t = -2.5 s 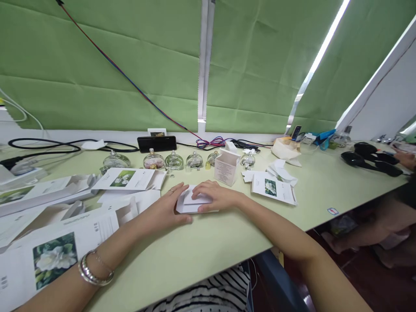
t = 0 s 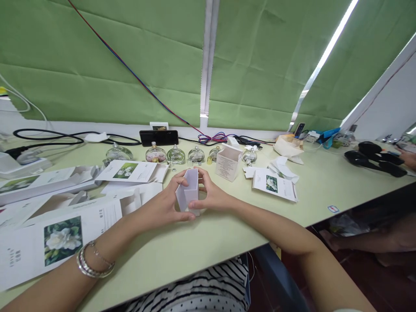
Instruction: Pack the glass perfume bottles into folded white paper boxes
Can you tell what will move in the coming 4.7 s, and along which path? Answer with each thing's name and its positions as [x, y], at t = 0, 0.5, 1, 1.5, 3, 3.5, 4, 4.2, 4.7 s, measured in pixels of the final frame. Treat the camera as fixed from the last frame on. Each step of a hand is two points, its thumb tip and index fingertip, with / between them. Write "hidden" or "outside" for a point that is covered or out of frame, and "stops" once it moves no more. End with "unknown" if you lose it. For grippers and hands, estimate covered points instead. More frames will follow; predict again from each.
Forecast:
plain white folded paper insert: [188, 192] [190, 192] [190, 192] [195, 193] [214, 165] [205, 156] [192, 162] [189, 166] [179, 174]
white perfume box with printed text: [228, 163] [228, 163] [228, 163] [228, 163] [190, 187] [191, 189] [189, 192] [189, 193] [186, 199]
left hand: [194, 212]/[190, 187] [196, 212]/[194, 183] [199, 215]/[181, 166] [203, 220]/[187, 171] [194, 198]/[178, 165] [193, 199]/[184, 168] [190, 196]/[173, 191] [192, 197]/[172, 191] [188, 194]/[170, 186]
right hand: [187, 211]/[192, 167] [188, 216]/[188, 175] [188, 219]/[194, 161] [187, 214]/[182, 186] [220, 145]/[217, 149] [203, 136]/[206, 141] [187, 146]/[197, 142] [182, 151]/[195, 141] [171, 180]/[182, 167]

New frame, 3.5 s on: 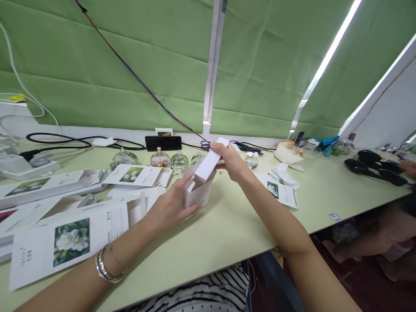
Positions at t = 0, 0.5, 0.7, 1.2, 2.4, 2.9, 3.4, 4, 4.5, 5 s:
plain white folded paper insert: [211, 161] [199, 167] [196, 171] [186, 178] hidden [193, 180] [195, 179] [190, 171] stops
white perfume box with printed text: [198, 192] [195, 196] [196, 197] [192, 202] [198, 193] [196, 193] [198, 188] [190, 180] stops
left hand: [197, 203]/[190, 173] [195, 200]/[178, 194] [196, 200]/[177, 194] [192, 198]/[176, 190] [193, 197]/[188, 182] [192, 196]/[180, 181] [191, 193]/[180, 168] [186, 187]/[181, 171] [187, 189]/[170, 163] [188, 188]/[171, 160]
right hand: [209, 143]/[211, 147] [194, 152]/[203, 148] [190, 156]/[201, 147] [179, 184]/[188, 172] unknown

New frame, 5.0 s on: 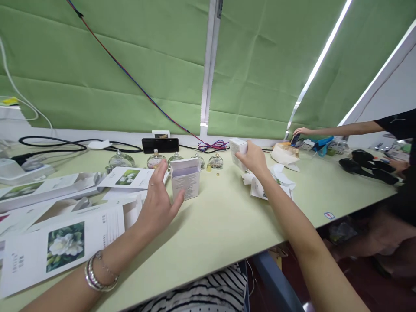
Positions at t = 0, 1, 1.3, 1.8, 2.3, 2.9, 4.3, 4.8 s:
plain white folded paper insert: [185, 171] [185, 172] [203, 170] [190, 170] stops
white perfume box with printed text: [186, 180] [185, 179] [203, 178] [190, 177] stops
closed white perfume box: [239, 153] [200, 219] [201, 217] [199, 217] [236, 154] [229, 155] stops
round glass perfume bottle: [216, 161] [216, 161] [216, 161] [216, 161] [216, 161] [216, 161] [197, 206] [197, 207]
small gold collar ring: [218, 173] [218, 173] [218, 173] [218, 173] [218, 173] [218, 173] [216, 169] [212, 167]
left hand: [184, 191]/[167, 162] [194, 215]/[202, 201] [194, 216]/[201, 198] [177, 199]/[186, 180] [184, 189]/[172, 167] [183, 193]/[174, 172] [193, 205]/[197, 196] [194, 207]/[197, 195]
right hand: [238, 154]/[243, 151] [189, 188]/[189, 174] [203, 187]/[206, 175] [214, 177]/[211, 168] [237, 154]/[241, 147] [228, 155]/[234, 145] [214, 172]/[214, 176] [211, 171]/[210, 171]

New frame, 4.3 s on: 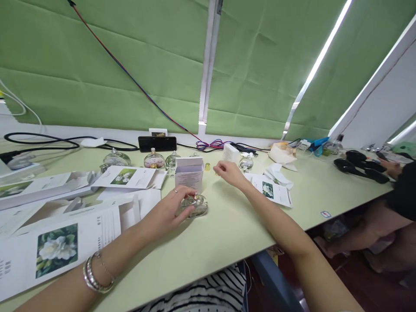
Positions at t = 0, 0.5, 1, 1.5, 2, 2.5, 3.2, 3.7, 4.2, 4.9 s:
small gold collar ring: [215, 169] [211, 166] [195, 196] [196, 197] [196, 195] [196, 195] [196, 195] [197, 195] [197, 197] hidden
yellow-gold perfume cap: [207, 166] [207, 166] [207, 166] [207, 166] [207, 166] [207, 166] [207, 166] [207, 166] [207, 168] [197, 195]
right hand: [213, 172]/[213, 176] [211, 171]/[209, 171] [196, 196]/[194, 196] [198, 195]/[196, 198] [197, 194]/[197, 199] [197, 195]/[200, 198] [199, 196]/[201, 199] [206, 187]/[201, 184] [208, 172]/[204, 164] [197, 210]/[195, 190]

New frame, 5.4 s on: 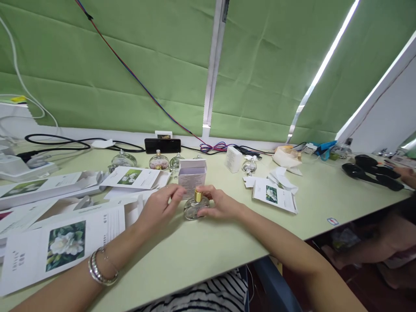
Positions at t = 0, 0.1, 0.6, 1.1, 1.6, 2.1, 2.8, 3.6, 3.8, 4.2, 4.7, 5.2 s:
white perfume box with printed text: [192, 179] [192, 179] [198, 182] [206, 196] [207, 194] [205, 192] [201, 195] [200, 197] [199, 198] [197, 199] stops
round glass perfume bottle: [195, 208] [195, 208] [199, 202] [212, 184] [206, 189] [205, 186] [200, 186] hidden hidden hidden hidden hidden
yellow-gold perfume cap: [198, 197] [198, 197] [214, 204] [219, 175] [210, 187] [206, 184] [200, 184] hidden hidden hidden hidden hidden
left hand: [184, 190]/[185, 197] [178, 186]/[178, 186] [188, 194]/[188, 178] [197, 203]/[199, 190] [197, 206]/[199, 191] [195, 203]/[193, 185] [191, 198]/[192, 188] [187, 193]/[188, 184] [186, 192]/[187, 185] [183, 190]/[184, 185] stops
right hand: [198, 216]/[195, 190] [198, 217]/[195, 190] [205, 208]/[202, 208] [212, 189]/[218, 171] [212, 191]/[208, 184] [215, 184]/[211, 175] [220, 179]/[220, 168] [211, 184]/[206, 183] [211, 185]/[204, 184] [211, 187]/[205, 175] [211, 187]/[206, 186] [210, 187]/[206, 187]

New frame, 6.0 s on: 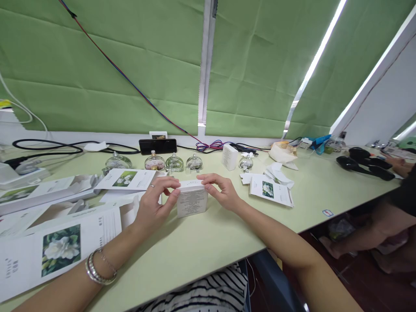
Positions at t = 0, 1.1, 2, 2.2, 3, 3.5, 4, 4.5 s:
white perfume box with printed text: [192, 198] [222, 165] [219, 156] stops
flat white paper sheet: [146, 201] [146, 201] [146, 201] [146, 201] [142, 208] [149, 205] [158, 204] [187, 206]
left hand: [177, 189]/[179, 187] [183, 194]/[184, 189] [188, 214]/[193, 214] [189, 214]/[194, 215] [190, 222]/[198, 221] [195, 229]/[201, 232] [192, 225]/[200, 227] [186, 202]/[186, 188]
right hand: [206, 186]/[201, 186] [225, 165]/[225, 159] [218, 161]/[222, 150] [188, 168]/[186, 161] [155, 202]/[148, 207] [163, 217]/[155, 214] [185, 221]/[179, 220] [196, 217]/[190, 187]

